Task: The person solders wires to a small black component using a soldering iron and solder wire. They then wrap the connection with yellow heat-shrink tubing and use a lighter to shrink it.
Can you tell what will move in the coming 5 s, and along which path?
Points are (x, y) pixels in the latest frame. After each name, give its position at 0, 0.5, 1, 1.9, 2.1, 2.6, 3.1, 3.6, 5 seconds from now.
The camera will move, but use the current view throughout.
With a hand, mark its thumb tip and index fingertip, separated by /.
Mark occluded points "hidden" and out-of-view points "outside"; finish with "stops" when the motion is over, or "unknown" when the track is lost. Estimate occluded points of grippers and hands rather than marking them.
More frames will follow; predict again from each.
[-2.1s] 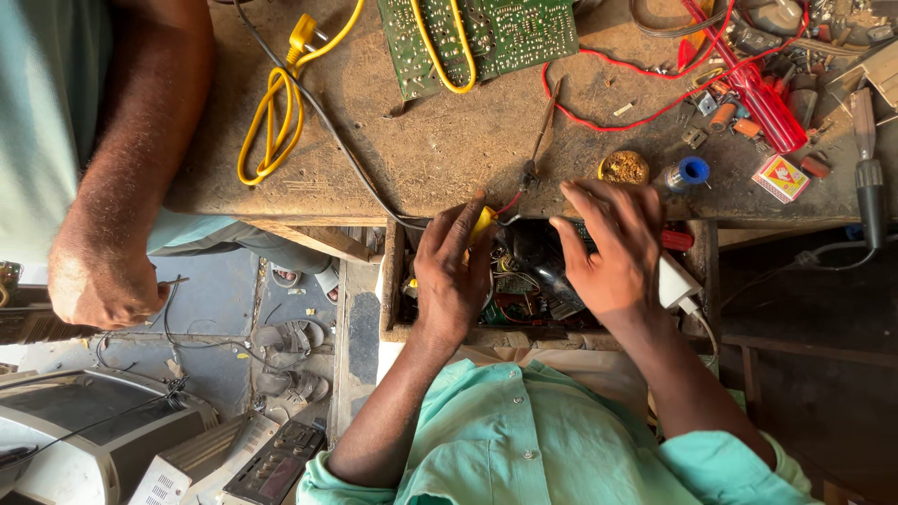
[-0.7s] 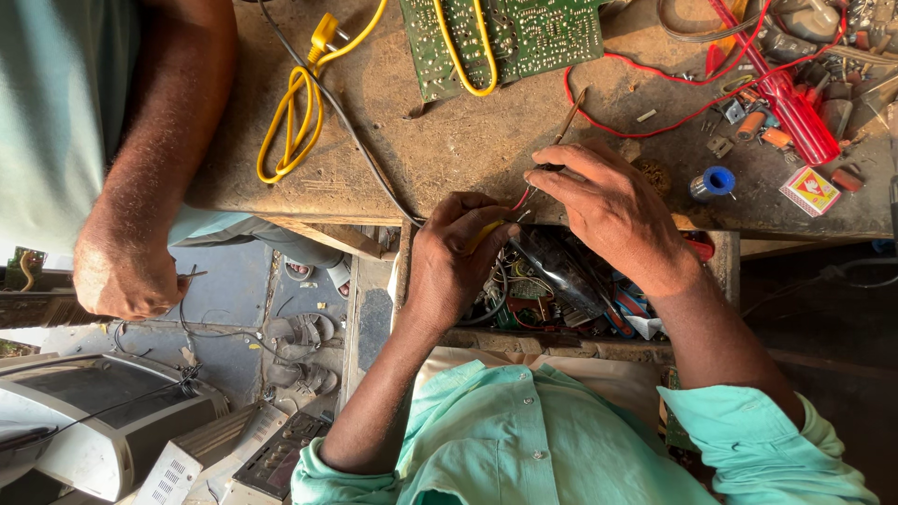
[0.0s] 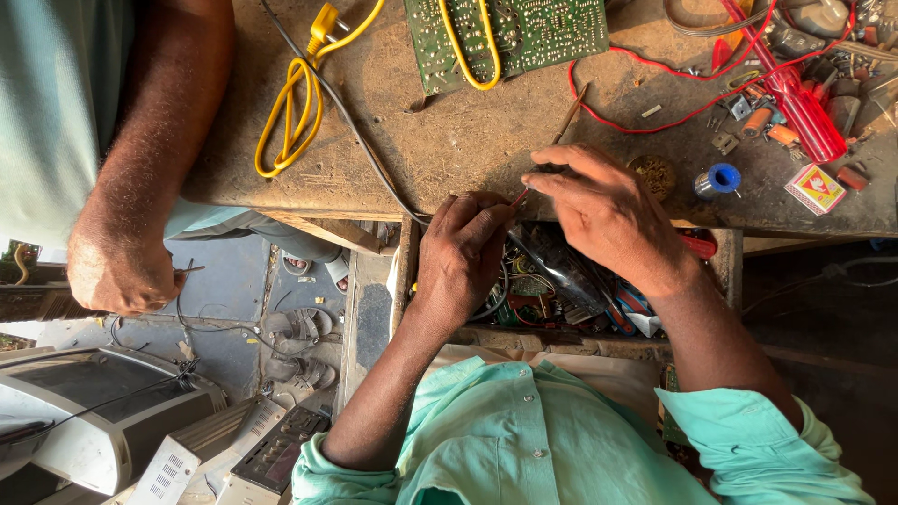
small black component with thin metal rod: (557, 142) (541, 172) (544, 171) (545, 179) (548, 178) (546, 192) (545, 177) (543, 178) (544, 166)
round yellow flux tin: (651, 175) (651, 175) (651, 175) (651, 175) (651, 175) (651, 175) (553, 215) (542, 223) (663, 176)
left hand: (504, 226)/(511, 210) (520, 230)/(514, 214) (518, 227)/(511, 213) (522, 229)/(511, 224) (523, 230)/(515, 222) (524, 227)/(516, 218) (522, 234)/(519, 223) (520, 233)/(517, 222) (516, 220)/(506, 211)
right hand: (560, 195)/(529, 179) (553, 198)/(528, 186) (557, 199)/(526, 186) (663, 272)/(674, 256) (678, 271)/(690, 252) (632, 200)/(674, 141) (548, 239)/(575, 186) (539, 244)/(555, 198) (558, 186)/(538, 173)

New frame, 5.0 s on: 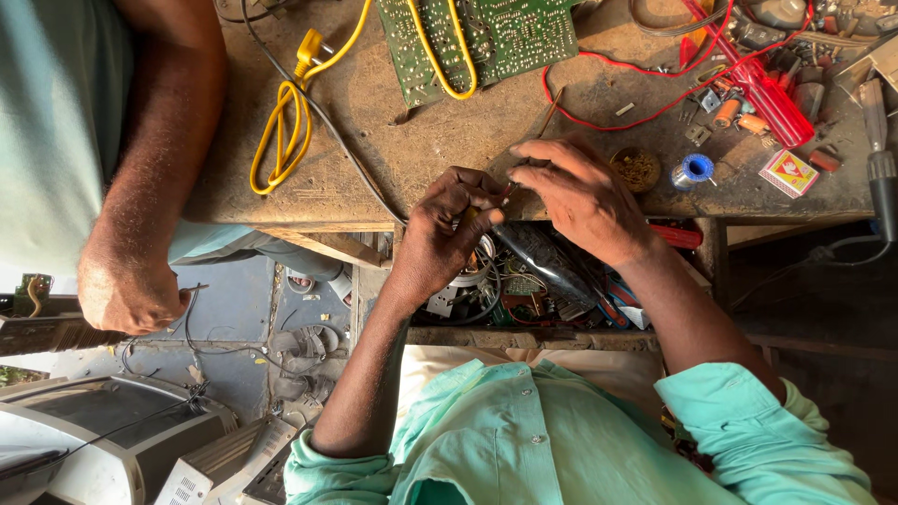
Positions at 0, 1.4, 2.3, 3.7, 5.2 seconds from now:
left hand: (500, 217)/(491, 209) (505, 225)/(500, 214) (504, 222)/(505, 211) (504, 218)/(506, 207) (506, 211)/(506, 200)
right hand: (540, 184)/(519, 171) (549, 167)/(532, 158) (546, 166)/(545, 139) (533, 182)/(522, 158) (531, 189)/(519, 145)

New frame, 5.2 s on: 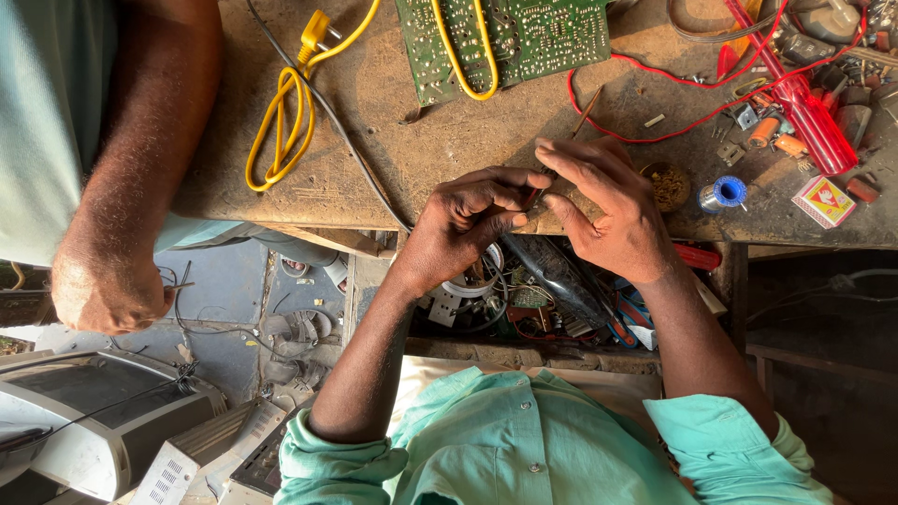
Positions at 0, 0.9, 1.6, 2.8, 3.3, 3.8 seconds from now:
right hand: (550, 201)/(541, 156) (542, 216)/(548, 201) (552, 206)/(553, 168) (559, 178)/(549, 162) (558, 184)/(552, 161) (595, 175)/(600, 151)

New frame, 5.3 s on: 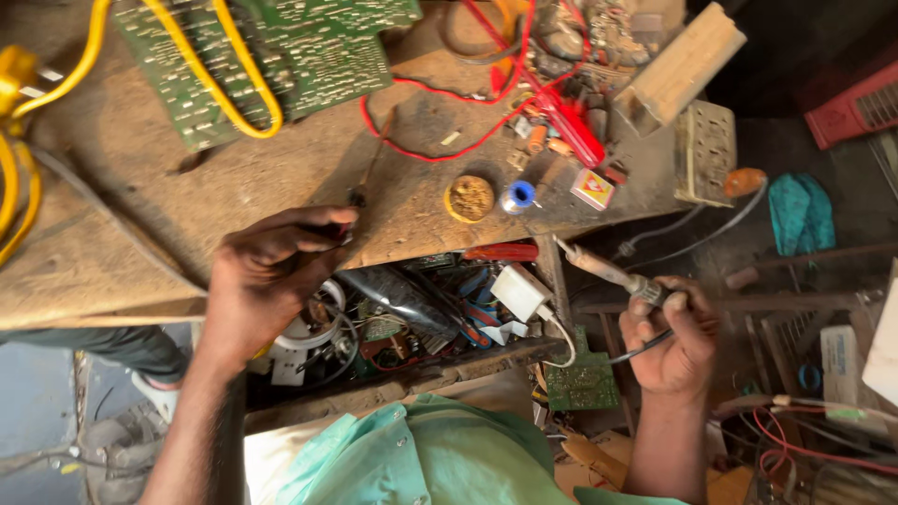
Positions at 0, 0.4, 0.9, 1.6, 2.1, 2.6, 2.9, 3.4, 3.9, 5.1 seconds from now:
soldering iron with dark handle: (640, 286) (634, 266) (639, 270) (637, 270) (581, 280) (498, 292) (485, 290) (481, 288) (476, 286) (488, 274)
left hand: (340, 253)/(342, 247) (339, 254)/(338, 254) (338, 255)/(337, 256) (340, 254)/(341, 248) (339, 265)/(336, 265) (342, 263)/(337, 263) stops
right hand: (681, 303)/(670, 287) (665, 292)/(665, 283) (664, 290)/(670, 280) (669, 291)/(675, 283) (613, 302)/(620, 288) (523, 305)/(534, 296) (509, 305)/(518, 296) (504, 303)/(511, 289) (499, 304)/(504, 285) (521, 291)/(517, 275)

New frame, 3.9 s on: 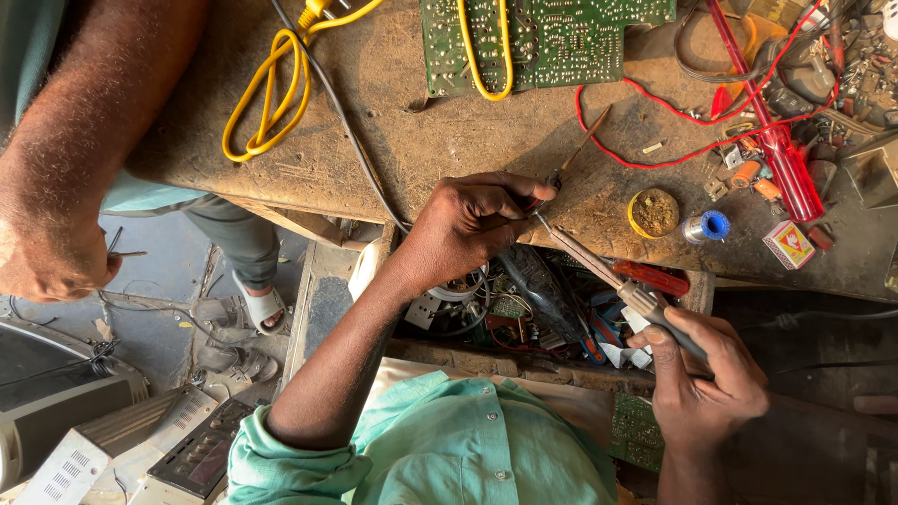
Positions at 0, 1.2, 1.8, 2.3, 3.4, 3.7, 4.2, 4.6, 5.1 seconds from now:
small black component with thin metal rod: (554, 181) (558, 178) (567, 183) (565, 152) (582, 191) (572, 187) (558, 185) (545, 175) (541, 178)
yellow cable with yellow sleeve: hidden hidden (441, 272) (430, 276) hidden hidden hidden (472, 268) (507, 246)
soldering iron with dark handle: (640, 300) (649, 293) (673, 303) (681, 305) (693, 179) (655, 145) (622, 120) (598, 112) (602, 112)
left hand: (522, 228)/(522, 225) (523, 224)/(520, 222) (530, 220)/(526, 216) (533, 215)/(532, 205) (541, 217)/(543, 219) (534, 222)/(536, 225) (531, 229)/(542, 211) (521, 226)/(535, 206) (523, 226)/(524, 210)
right hand: (658, 326)/(673, 310) (679, 323)/(680, 306) (703, 334)/(701, 321) (709, 338)/(707, 330) (607, 222)/(655, 200) (579, 193)/(622, 175) (558, 180)/(608, 161) (552, 173)/(594, 154) (545, 169)/(591, 152)

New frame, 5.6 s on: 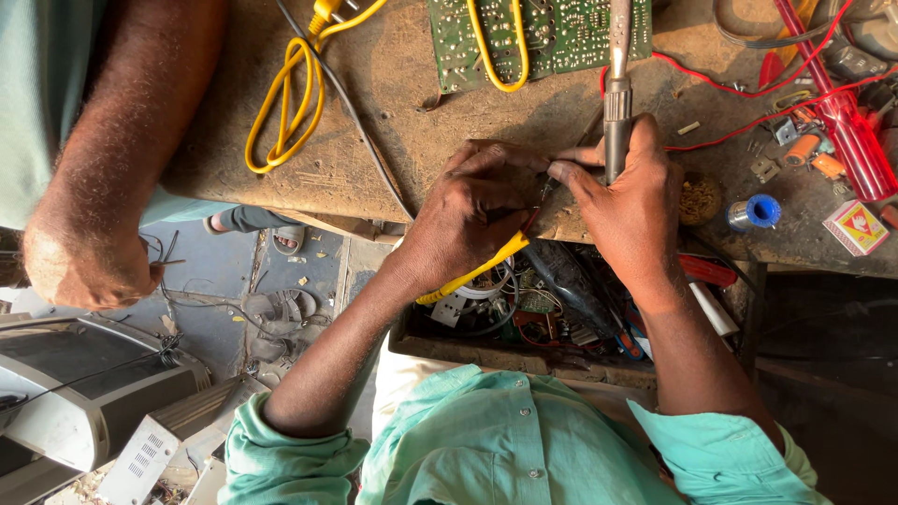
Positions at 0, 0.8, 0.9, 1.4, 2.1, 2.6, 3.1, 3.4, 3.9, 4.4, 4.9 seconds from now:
yellow cable with yellow sleeve: (484, 265) (485, 267) (485, 269) (486, 272) (496, 268) (525, 250) (526, 252) hidden hidden hidden hidden
soldering iron with dark handle: (617, 101) (618, 100) (618, 101) (630, 147) (618, 167) (612, 167) (739, 193) (807, 255) (711, 306) (674, 296) (670, 296)
left hand: (530, 224)/(532, 212) (528, 225)/(533, 210) (527, 227)/(532, 212) (531, 240)/(531, 222) (542, 242)/(531, 226) (547, 238)/(536, 228) (538, 234)/(530, 226) stops
right hand: (559, 164)/(606, 148) (564, 163)/(600, 149) (562, 162)/(599, 147) (563, 205)/(607, 186) (553, 219)/(591, 195) (553, 223)/(584, 198) (675, 230)/(694, 237) (795, 285)/(811, 266) (737, 327)/(759, 315) (694, 317)/(717, 306) (689, 318)/(710, 308)

